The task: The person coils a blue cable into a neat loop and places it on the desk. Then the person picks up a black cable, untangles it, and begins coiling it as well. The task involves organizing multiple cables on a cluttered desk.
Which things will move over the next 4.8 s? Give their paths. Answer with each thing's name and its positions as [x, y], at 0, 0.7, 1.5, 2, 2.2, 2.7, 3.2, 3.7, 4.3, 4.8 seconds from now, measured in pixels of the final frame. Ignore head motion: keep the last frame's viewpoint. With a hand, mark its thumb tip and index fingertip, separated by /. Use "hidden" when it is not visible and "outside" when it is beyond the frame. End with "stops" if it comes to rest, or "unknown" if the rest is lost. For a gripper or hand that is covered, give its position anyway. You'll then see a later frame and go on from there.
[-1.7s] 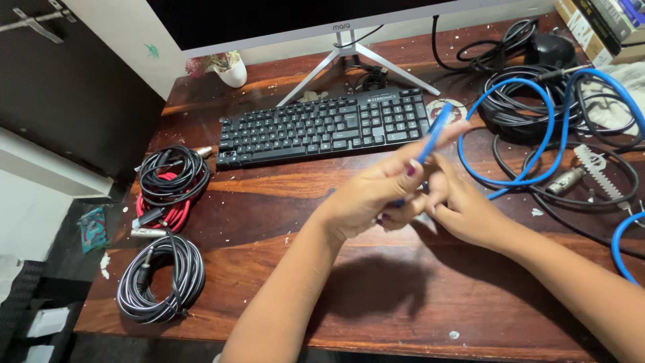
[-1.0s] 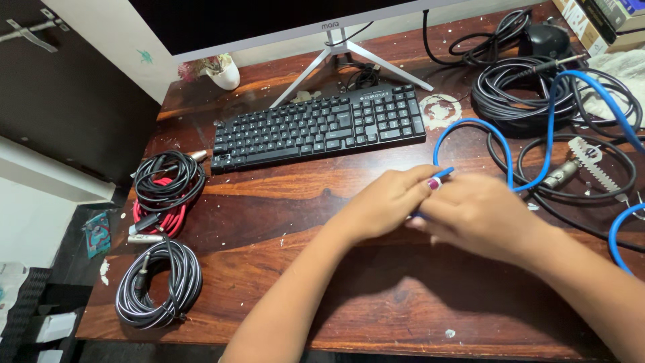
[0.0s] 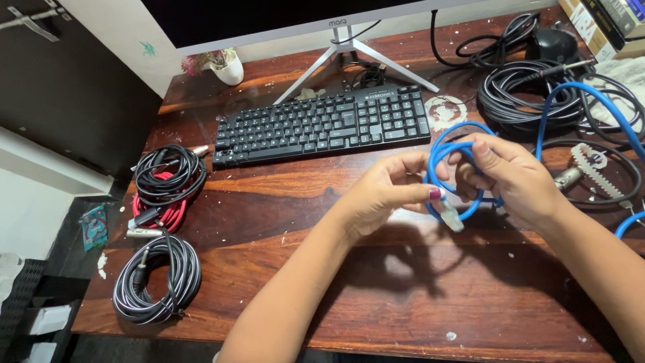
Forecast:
blue ethernet cable: [466, 173] [453, 169] [452, 181] [442, 181] [439, 184] [440, 181] [403, 108] [434, 136] [435, 153] [465, 146]
left hand: [432, 193]/[440, 177] [407, 171]/[412, 153] [423, 204]/[431, 188] [410, 186]/[422, 187] [427, 165]/[433, 186] [426, 179]/[425, 195] [284, 100]/[295, 124] [344, 115]/[351, 135] [369, 135]/[381, 151] [423, 161]/[414, 122]
right hand: [480, 142]/[453, 163] [455, 158]/[436, 169] [451, 164]/[439, 156] [458, 171]/[440, 159] [445, 184]/[429, 166] [439, 191]/[436, 191] [509, 158]/[518, 100] [551, 106]/[531, 109] [453, 150]/[420, 166] [467, 155]/[469, 168]

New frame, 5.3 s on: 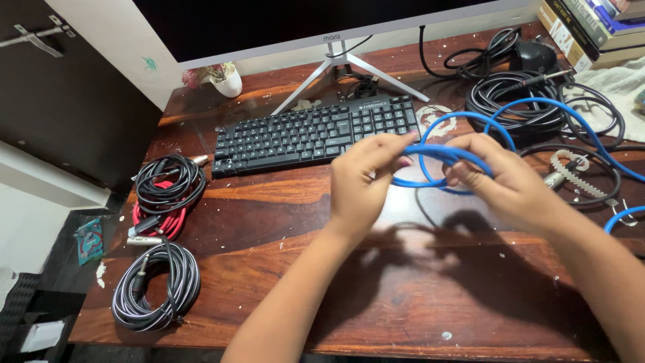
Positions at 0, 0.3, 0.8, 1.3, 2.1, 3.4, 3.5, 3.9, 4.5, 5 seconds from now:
blue ethernet cable: [448, 156] [442, 159] [442, 167] [428, 169] [437, 183] [432, 175] [431, 175] [428, 169] [410, 161] [418, 161]
left hand: [404, 166]/[415, 139] [403, 154]/[411, 138] [414, 167]/[429, 165] [396, 147]/[415, 155] [413, 165]/[431, 187] [416, 166]/[426, 186] [413, 163]/[425, 183] [391, 146]/[409, 165] [360, 137]/[382, 151] [361, 144]/[384, 154]
right hand: [453, 174]/[442, 159] [502, 129]/[439, 146] [479, 155]/[444, 147] [469, 142]/[454, 146] [455, 165]/[437, 157] [448, 181]/[432, 158] [450, 178]/[432, 155] [462, 167]/[435, 134] [452, 159]/[436, 135] [451, 156]/[420, 177]

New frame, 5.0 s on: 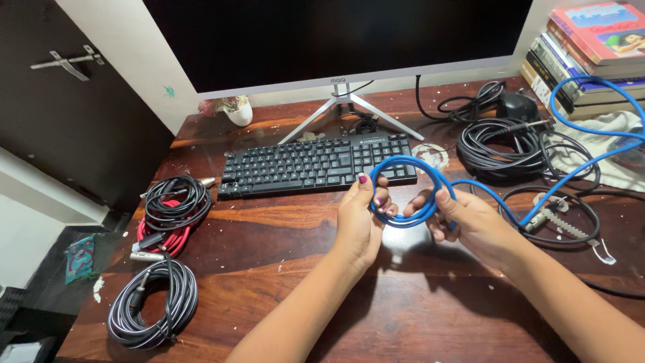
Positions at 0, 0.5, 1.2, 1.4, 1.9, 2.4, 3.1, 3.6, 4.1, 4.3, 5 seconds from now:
blue ethernet cable: [413, 192] [434, 201] [436, 214] [430, 207] [421, 229] [421, 228] [413, 229] [420, 228] [417, 229] [414, 219] [426, 209]
left hand: [363, 174]/[383, 183] [408, 196]/[415, 179] [425, 218]/[435, 179] [414, 209]/[426, 182] [414, 208]/[415, 172] [419, 209]/[428, 189] [423, 198]/[420, 189] [408, 197]/[415, 190] [419, 197]/[417, 186] [403, 177]/[408, 168] [427, 203]/[428, 195]
right hand: [442, 189]/[415, 207] [445, 198]/[441, 210] [437, 208]/[436, 193] [443, 203]/[433, 188] [445, 213]/[423, 193] [443, 198]/[431, 203] [426, 214]/[412, 201] [431, 210]/[419, 204] [423, 219]/[415, 202] [439, 209]/[416, 194] [444, 204]/[446, 190]

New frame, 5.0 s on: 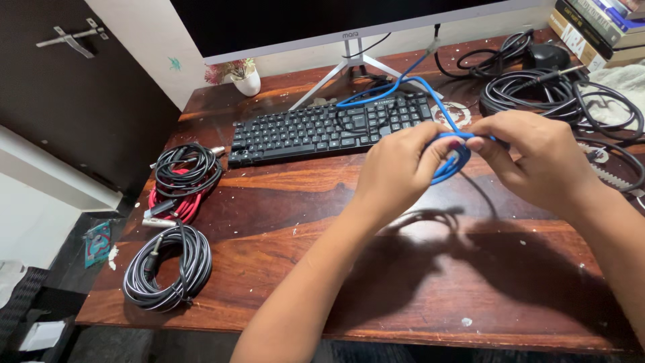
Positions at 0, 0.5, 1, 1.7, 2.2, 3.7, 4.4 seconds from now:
blue ethernet cable: [450, 151] [431, 141] [465, 135] [455, 150] [465, 146] [466, 180] [460, 178]
left hand: [453, 139]/[452, 135] [395, 116]/[412, 126] [462, 162]/[468, 111] [439, 151]/[454, 121] [450, 154]/[459, 103] [457, 158]/[464, 118] [452, 155]/[459, 119]
right hand: [470, 145]/[471, 131] [473, 128]/[446, 115] [474, 154]/[472, 141] [464, 169]/[460, 146] [483, 155]/[477, 134] [472, 160]/[461, 142] [460, 166]/[469, 137]

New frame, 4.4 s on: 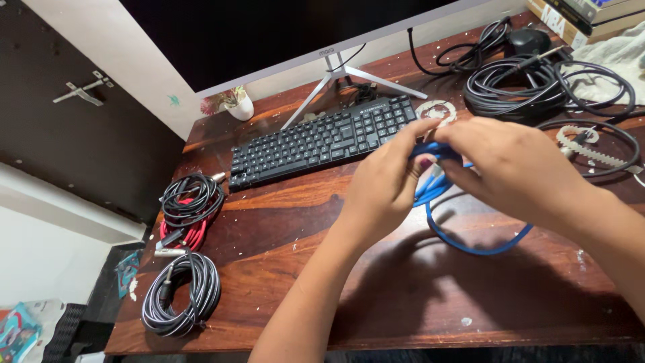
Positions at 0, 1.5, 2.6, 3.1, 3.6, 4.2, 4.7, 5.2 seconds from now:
blue ethernet cable: [438, 182] [410, 146] [430, 147] [434, 167] [428, 176] [439, 182] [420, 163] [429, 179]
left hand: [427, 161]/[428, 125] [359, 136]/[373, 123] [403, 145]/[377, 100] [423, 168]/[416, 149] [422, 158]/[436, 176] [420, 144]/[423, 180] [374, 121]/[387, 163] [422, 161]/[427, 135]
right hand: [438, 169]/[442, 140] [459, 130]/[450, 101] [467, 131]/[443, 136] [458, 137]/[446, 151] [439, 154]/[445, 137] [476, 117]/[488, 114] [446, 155]/[427, 132] [441, 160]/[437, 139]

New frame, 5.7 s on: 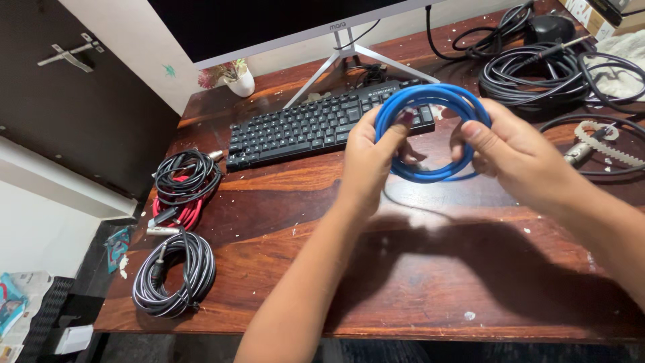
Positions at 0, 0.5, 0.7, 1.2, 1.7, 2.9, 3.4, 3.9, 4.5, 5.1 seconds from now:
blue ethernet cable: [432, 133] [437, 143] [412, 126] [427, 133] [441, 166] [467, 122] [414, 109] [402, 104] [414, 109] [436, 105]
left hand: [412, 120]/[411, 100] [421, 129]/[427, 101] [387, 114]/[383, 91] [405, 127]/[400, 115] [417, 147]/[428, 112] [471, 159]/[470, 143] [378, 106]/[388, 117] [352, 100]/[370, 106] [369, 107]/[387, 112] [404, 114]/[414, 114]
right hand: [466, 129]/[444, 115] [463, 135]/[453, 111] [457, 132]/[453, 112] [454, 136]/[442, 131] [449, 156]/[449, 118] [502, 116]/[498, 121] [454, 125]/[435, 122] [452, 144]/[457, 122] [446, 157]/[424, 137] [456, 141]/[446, 118]

